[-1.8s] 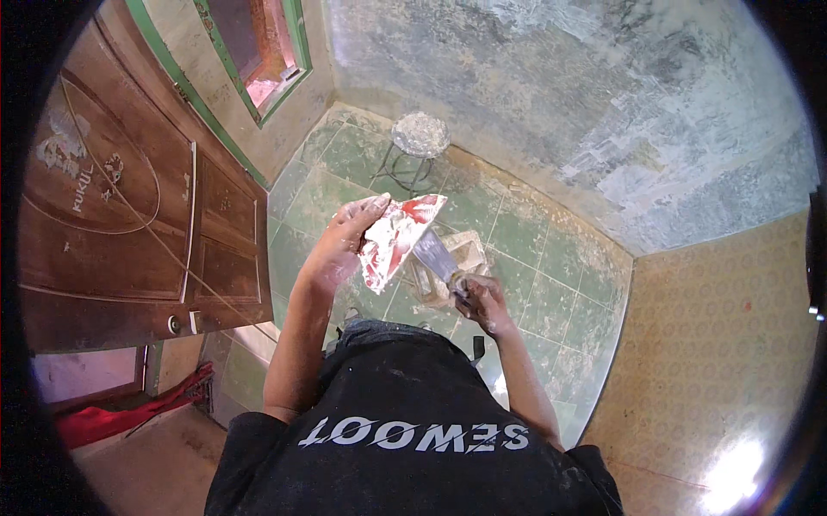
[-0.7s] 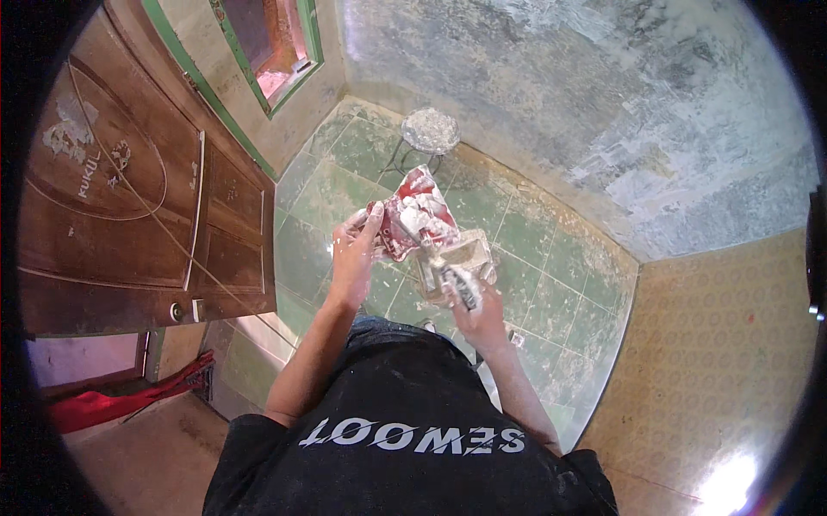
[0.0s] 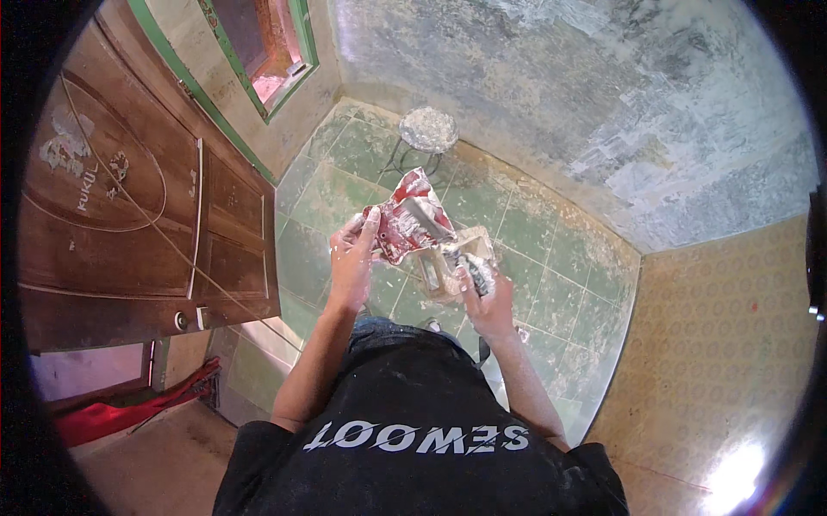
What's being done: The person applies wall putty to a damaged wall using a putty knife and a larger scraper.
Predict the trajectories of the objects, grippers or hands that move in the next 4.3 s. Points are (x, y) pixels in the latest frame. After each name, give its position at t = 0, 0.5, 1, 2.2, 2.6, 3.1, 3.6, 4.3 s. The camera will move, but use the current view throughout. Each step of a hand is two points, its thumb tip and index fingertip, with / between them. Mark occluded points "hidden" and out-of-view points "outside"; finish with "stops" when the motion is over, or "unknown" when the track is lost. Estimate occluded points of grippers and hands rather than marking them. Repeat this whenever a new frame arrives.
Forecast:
red plastic scraper: (406, 222) (376, 215) (374, 221) (402, 233) (421, 238) (422, 239) (421, 238) (424, 260)
metal putty knife with dark handle: (448, 248) (394, 257) (370, 258) (428, 269) (448, 283) (469, 285) (467, 289) (496, 276)
left hand: (375, 213)/(386, 213) (346, 205)/(354, 206) (348, 207)/(355, 205) (372, 222)/(383, 224) (392, 230)/(401, 230) (390, 228)/(399, 228) (388, 227)/(398, 228) (400, 244)/(408, 245)
right hand: (461, 274)/(465, 264) (401, 284)/(410, 274) (372, 287)/(389, 275) (430, 297)/(441, 285) (447, 314)/(459, 300) (472, 313)/(480, 296) (479, 315)/(488, 300) (504, 302)/(504, 297)

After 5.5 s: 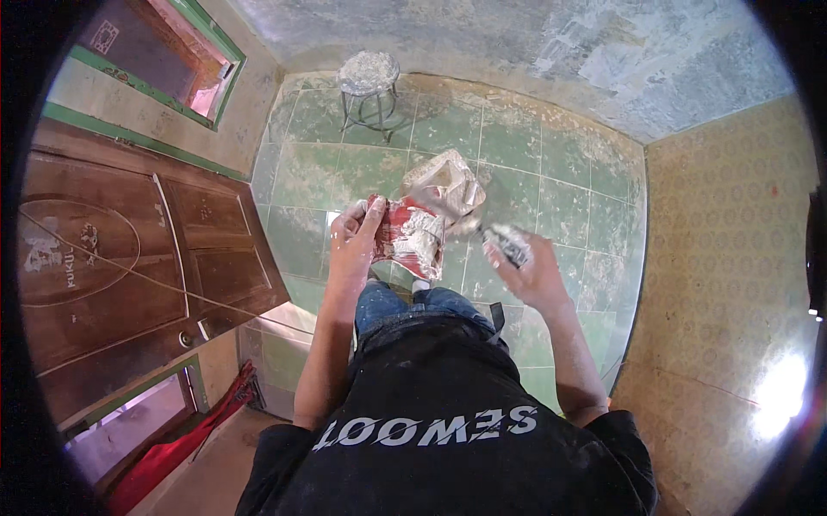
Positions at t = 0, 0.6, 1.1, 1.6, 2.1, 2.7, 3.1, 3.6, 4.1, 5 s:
red plastic scraper: (406, 235) (413, 241) (414, 240) (415, 239) (414, 236) (415, 237) (413, 233) (414, 233) (415, 234) (304, 242)
metal putty knife with dark handle: (470, 224) (465, 249) (471, 276) (478, 252) (474, 271) (484, 219) (475, 236) (498, 211) (477, 242) (463, 204)
left hand: (380, 200)/(390, 204) (384, 208)/(392, 216) (389, 208)/(398, 213) (389, 205)/(396, 205) (388, 205)/(396, 209) (388, 202)/(395, 201) (384, 200)/(393, 200) (382, 202)/(390, 203) (384, 200)/(392, 202) (276, 255)/(284, 237)
right hand: (489, 254)/(490, 235) (487, 275)/(493, 245) (496, 286)/(497, 260) (499, 278)/(499, 257) (505, 275)/(503, 254) (510, 241)/(511, 223) (507, 244)/(511, 225) (516, 238)/(515, 223) (502, 254)/(501, 239) (464, 217)/(466, 218)

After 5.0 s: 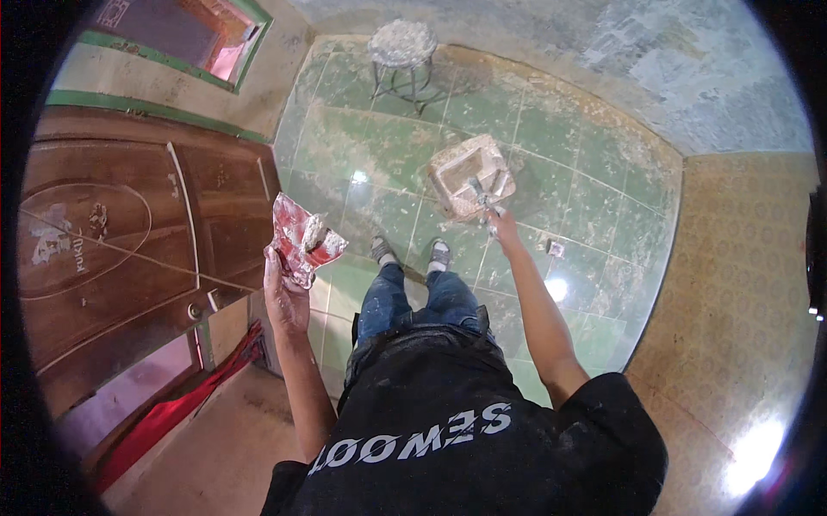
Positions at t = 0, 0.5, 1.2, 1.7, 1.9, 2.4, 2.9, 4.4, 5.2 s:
red plastic scraper: (300, 243) (278, 240) (292, 171) (271, 114) (263, 90) outside outside hidden hidden
metal putty knife with dark handle: (483, 197) (466, 191) (446, 170) (446, 170) (446, 170) hidden hidden hidden hidden
left hand: (270, 256)/(280, 236) (255, 254)/(263, 235) (283, 199)/(285, 181) (257, 147)/(260, 137) (247, 132)/(257, 116) (250, 99)/(259, 96) (320, 1)/(328, 5) outside outside
right hand: (483, 212)/(486, 212) (467, 184)/(468, 188) (386, 206)/(377, 191) (290, 140)/(288, 148) (286, 117)/(283, 110) (445, 3)/(456, 1) outside unknown

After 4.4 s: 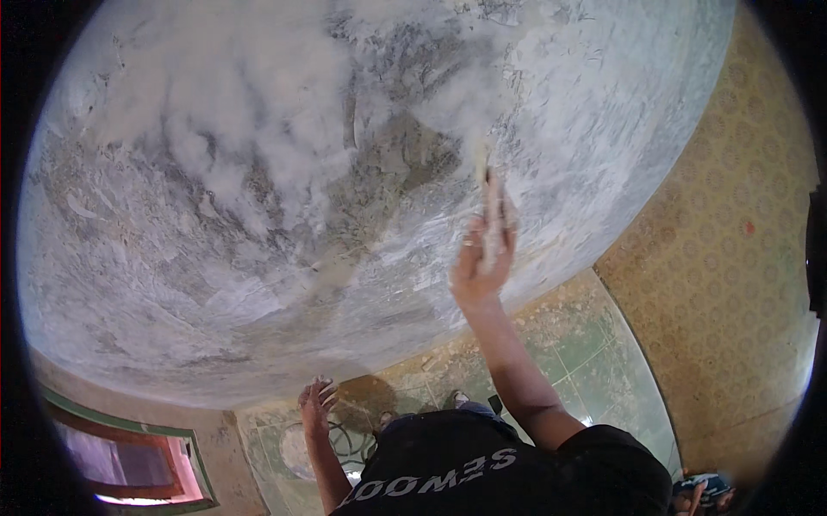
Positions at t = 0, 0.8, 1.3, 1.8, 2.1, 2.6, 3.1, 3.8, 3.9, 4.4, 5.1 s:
red plastic scraper: (488, 181) (437, 169) (457, 152) (456, 181) (409, 223) (425, 188) (457, 112) (448, 79) (419, 142) (436, 83) (395, 246)
left hand: (313, 382)/(319, 380) (294, 368)/(299, 367) (292, 360)/(297, 357) (293, 355)/(298, 353) (299, 354)/(305, 352) (302, 353)/(308, 351) (303, 344)/(309, 341) (306, 348)/(312, 346) (307, 350)/(313, 347) (306, 351)/(310, 351) (305, 361)/(311, 360)
right hand: (469, 215)/(475, 182) (432, 217)/(421, 189) (447, 208)/(440, 171) (457, 233)/(448, 193) (410, 268)/(393, 239) (423, 235)/(407, 197) (469, 178)/(448, 137) (440, 138)/(419, 99) (423, 185)/(395, 156) (445, 131)/(420, 89) (409, 275)/(383, 254)

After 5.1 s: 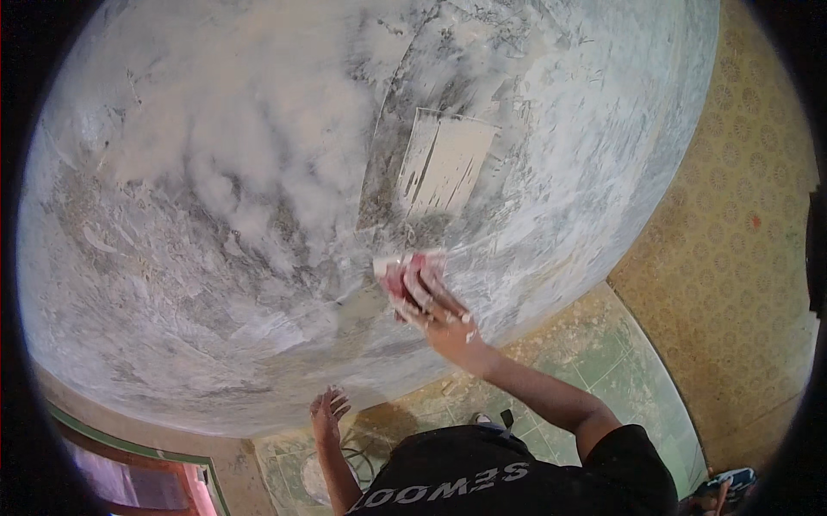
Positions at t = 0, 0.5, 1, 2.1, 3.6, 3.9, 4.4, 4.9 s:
red plastic scraper: (410, 277) (435, 188) (518, 71) (479, 66) (465, 178) (449, 97) (499, 93) (451, 222)
right hand: (426, 305)/(399, 286) (430, 231)/(413, 204) (540, 110)/(528, 76) (481, 139)/(476, 88) (482, 231)/(462, 200) (474, 151)/(444, 120) (494, 152)/(482, 119) (471, 267)/(457, 231)

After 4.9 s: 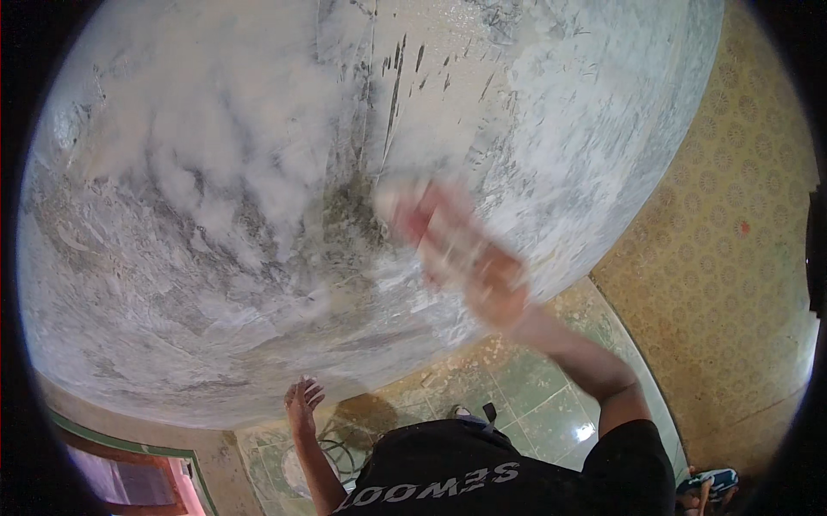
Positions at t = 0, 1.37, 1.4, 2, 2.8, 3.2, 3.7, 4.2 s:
red plastic scraper: (430, 219) (394, 309) (393, 307) (403, 292) (392, 264) outside (432, 94) (403, 219)
left hand: (300, 381)/(306, 379) (304, 381)/(311, 379) (303, 380)/(310, 377) (299, 370)/(303, 363) (273, 378)/(286, 374) (279, 375)/(287, 368) stops
right hand: (450, 267)/(436, 229) (414, 332)/(391, 315) (415, 334)/(397, 311) (452, 296)/(443, 270) (408, 287)/(399, 260) (510, 34)/outside (444, 139)/(406, 116) (411, 262)/(389, 251)

